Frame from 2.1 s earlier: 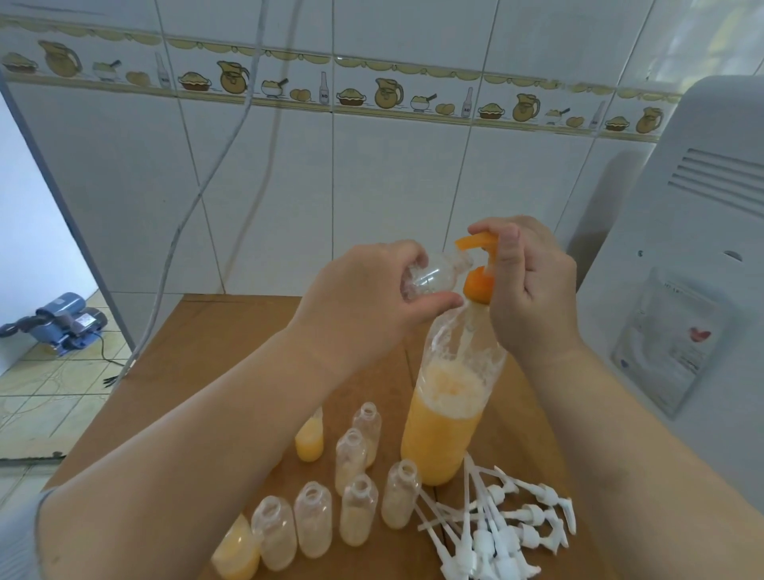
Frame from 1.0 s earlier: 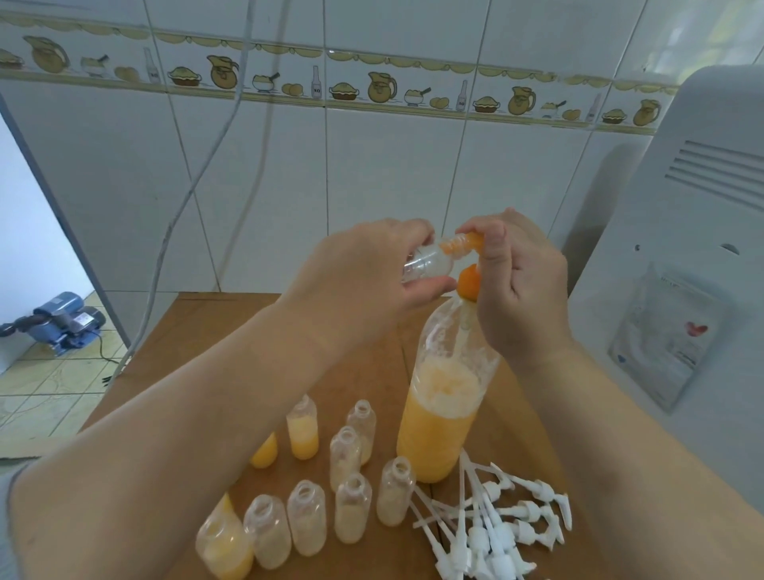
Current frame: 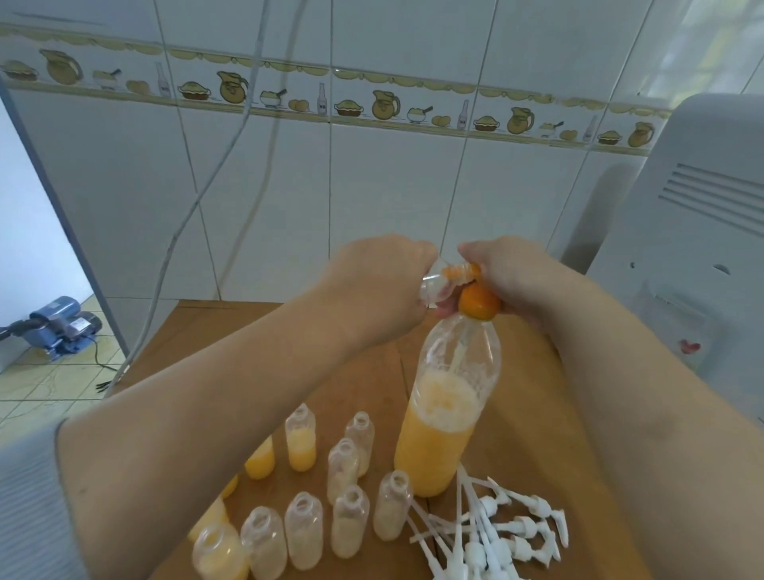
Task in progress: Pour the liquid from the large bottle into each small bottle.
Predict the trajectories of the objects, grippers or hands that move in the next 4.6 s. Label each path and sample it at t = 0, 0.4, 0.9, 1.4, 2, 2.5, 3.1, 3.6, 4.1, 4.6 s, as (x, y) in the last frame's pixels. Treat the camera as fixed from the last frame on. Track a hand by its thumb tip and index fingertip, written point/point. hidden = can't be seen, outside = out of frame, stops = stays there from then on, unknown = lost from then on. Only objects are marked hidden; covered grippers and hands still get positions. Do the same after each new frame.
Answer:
small clear plastic bottle: (433, 287) (441, 267) (437, 277) (428, 275) (398, 279) (394, 275) (402, 273) (397, 278) (398, 284) (392, 284)
left hand: (425, 277)/(421, 272) (422, 258)/(426, 247) (424, 266)/(422, 263) (423, 288)/(424, 220) (419, 250)/(366, 185) (366, 286)/(367, 257) (382, 287)/(383, 247) (377, 285)/(375, 245) (385, 295)/(390, 252) (384, 297)/(389, 248)
right hand: (462, 250)/(454, 291) (450, 256)/(443, 279) (453, 215)/(437, 268) (411, 239)/(409, 268) (421, 295)/(407, 274) (465, 177)/(433, 238) (454, 217)/(442, 266) (452, 212)/(439, 260) (458, 221)/(446, 267) (452, 223)/(447, 256)

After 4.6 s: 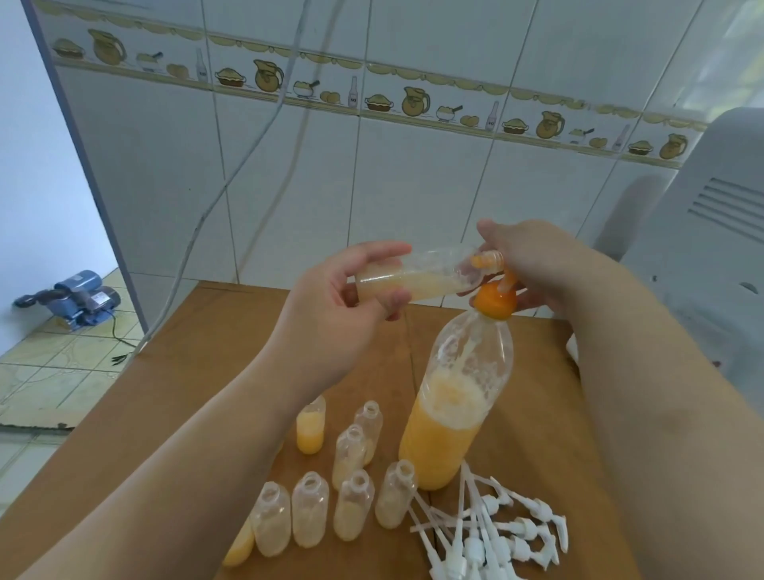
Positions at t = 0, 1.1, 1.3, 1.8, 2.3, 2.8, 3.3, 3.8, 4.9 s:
small clear plastic bottle: (420, 274) (414, 286) (419, 277) (418, 287) (280, 388) (275, 445) (280, 459) stops
small clear plastic bottle: (272, 519) (272, 519) (272, 519) (272, 519) (272, 519) (272, 519) (272, 519) (282, 519) (253, 347)
left hand: (409, 287)/(418, 240) (410, 299)/(414, 252) (418, 294)/(420, 243) (432, 305)/(417, 252) (308, 389)/(291, 369) (289, 458)/(277, 418) (287, 437)/(290, 405) (314, 495)/(315, 449) (247, 409)/(232, 366)
right hand: (478, 221)/(469, 254) (469, 249)/(458, 275) (482, 224)/(462, 265) (478, 222)/(457, 259) (478, 218)/(456, 261) (482, 220)/(459, 247) (481, 217)/(459, 248) stops

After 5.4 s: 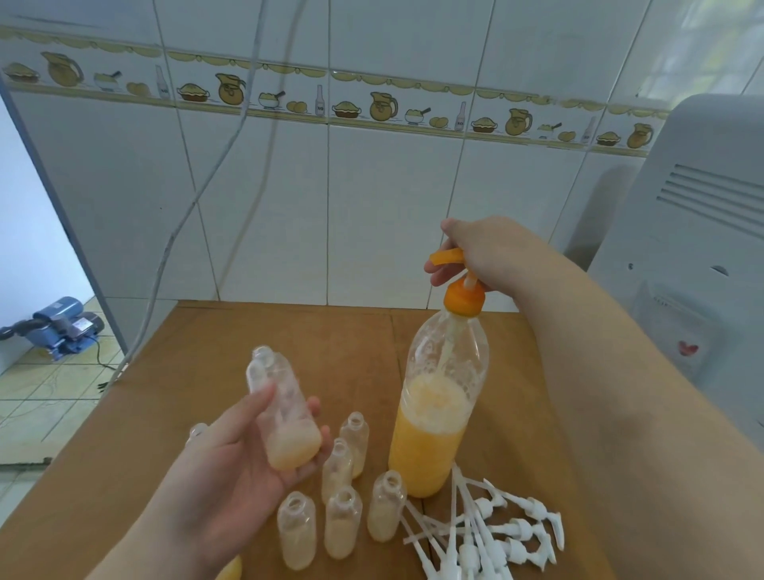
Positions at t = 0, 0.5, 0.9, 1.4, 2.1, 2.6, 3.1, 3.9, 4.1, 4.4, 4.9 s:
small clear plastic bottle: (283, 410) (330, 355) (375, 303) (379, 298) (389, 284) (384, 284) (381, 290) (381, 282) (386, 300) (388, 290) (384, 293)
left hand: (278, 385)/(301, 366) (329, 342)/(340, 338) (353, 297)/(367, 285) (374, 303)/(379, 277) (392, 288)/(394, 258) (399, 297)/(394, 257) (395, 301)/(388, 262) (396, 296)/(390, 257) (403, 313)/(394, 273) (406, 307)/(401, 263) (404, 308)/(399, 266)
right hand: (440, 225)/(432, 252) (451, 229)/(432, 241) (439, 224)/(437, 261) (432, 246)/(428, 276) (440, 229)/(436, 255) (446, 227)/(437, 259) (439, 235)/(432, 276) (439, 224)/(420, 263) (441, 238)/(414, 279) (456, 226)/(427, 270) (458, 233)/(429, 268)

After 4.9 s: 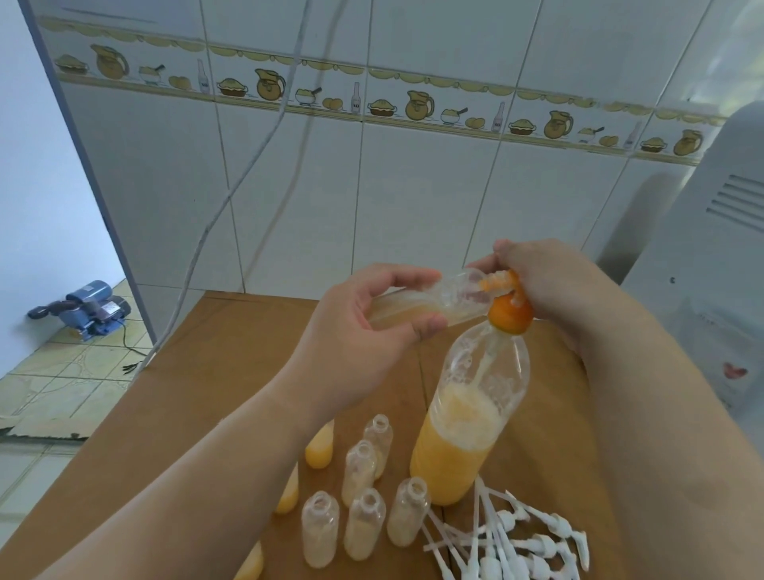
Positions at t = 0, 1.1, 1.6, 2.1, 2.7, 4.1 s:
small clear plastic bottle: (432, 301) (433, 309) (434, 307) (432, 304) (409, 313) (292, 527)
left hand: (450, 316)/(445, 273) (446, 325)/(442, 276) (448, 324)/(445, 270) (453, 324)/(448, 271) (424, 326)/(414, 281) outside/(299, 501)
right hand: (501, 239)/(468, 275) (494, 248)/(462, 273) (501, 247)/(475, 270) (510, 231)/(474, 258) (483, 215)/(465, 253) (488, 225)/(461, 262)

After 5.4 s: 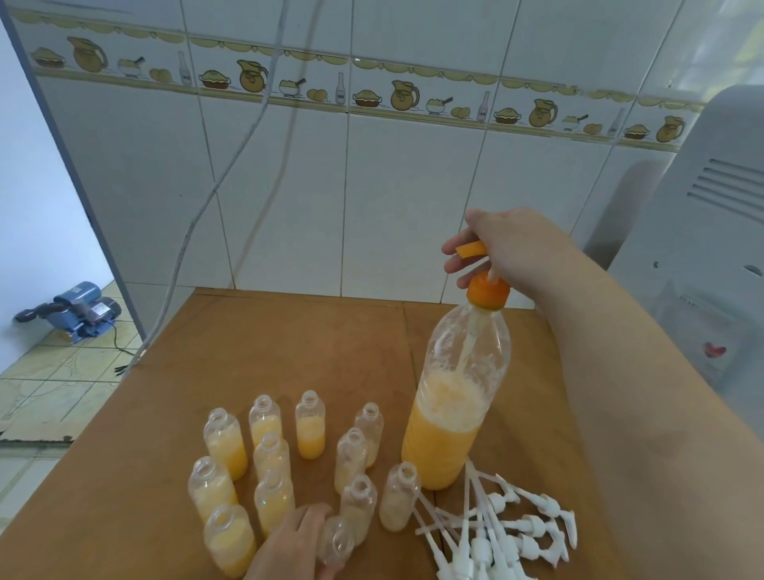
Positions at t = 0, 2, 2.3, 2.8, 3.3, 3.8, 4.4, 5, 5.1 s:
small clear plastic bottle: (334, 544) (425, 271) (424, 285) (428, 271) (424, 270) (426, 271) (424, 262) (421, 267) (416, 272)
left hand: outside/(334, 530) (422, 274)/(420, 254) (427, 287)/(421, 266) (439, 282)/(432, 256) (439, 280)/(433, 253) (442, 285)/(435, 252) (452, 281)/(446, 245) (444, 283)/(437, 244) (443, 291)/(434, 249)
right hand: (471, 211)/(447, 248) (468, 211)/(451, 249) (467, 232)/(450, 260) (467, 234)/(463, 264) (470, 238)/(473, 267) (471, 235)/(469, 268) (477, 218)/(448, 255) (471, 228)/(450, 261) (469, 235)/(452, 267)

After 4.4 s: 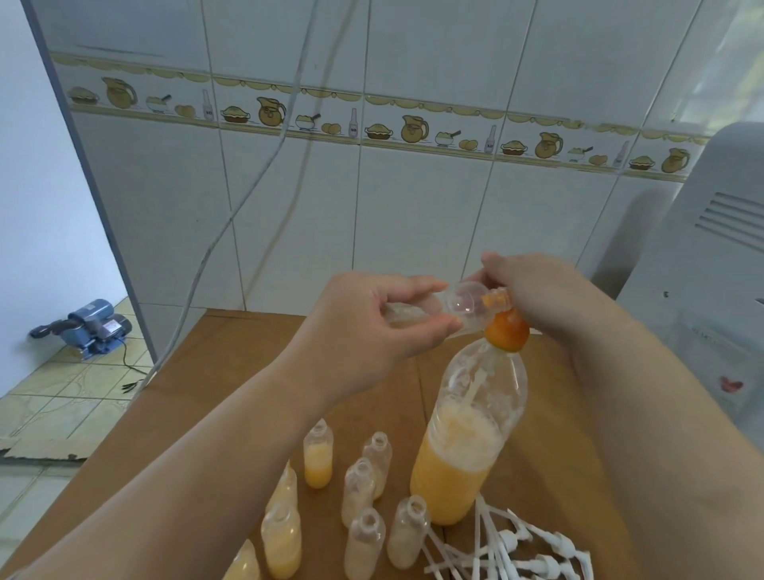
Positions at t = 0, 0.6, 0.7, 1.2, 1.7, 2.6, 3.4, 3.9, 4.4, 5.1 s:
left hand: (464, 319)/(457, 281) (455, 319)/(447, 279) (454, 327)/(445, 284) (459, 325)/(447, 282) (457, 324)/(446, 277) (457, 328)/(447, 281) (458, 332)/(448, 280) (454, 334)/(445, 285) (453, 341)/(444, 285) (458, 336)/(448, 272)
right hand: (486, 253)/(458, 288) (481, 262)/(460, 294) (479, 268)/(462, 300) (492, 261)/(461, 292) (485, 259)/(462, 284) (506, 267)/(473, 273) (497, 260)/(461, 287) (490, 264)/(459, 285) (491, 267)/(461, 296) (498, 263)/(476, 268)

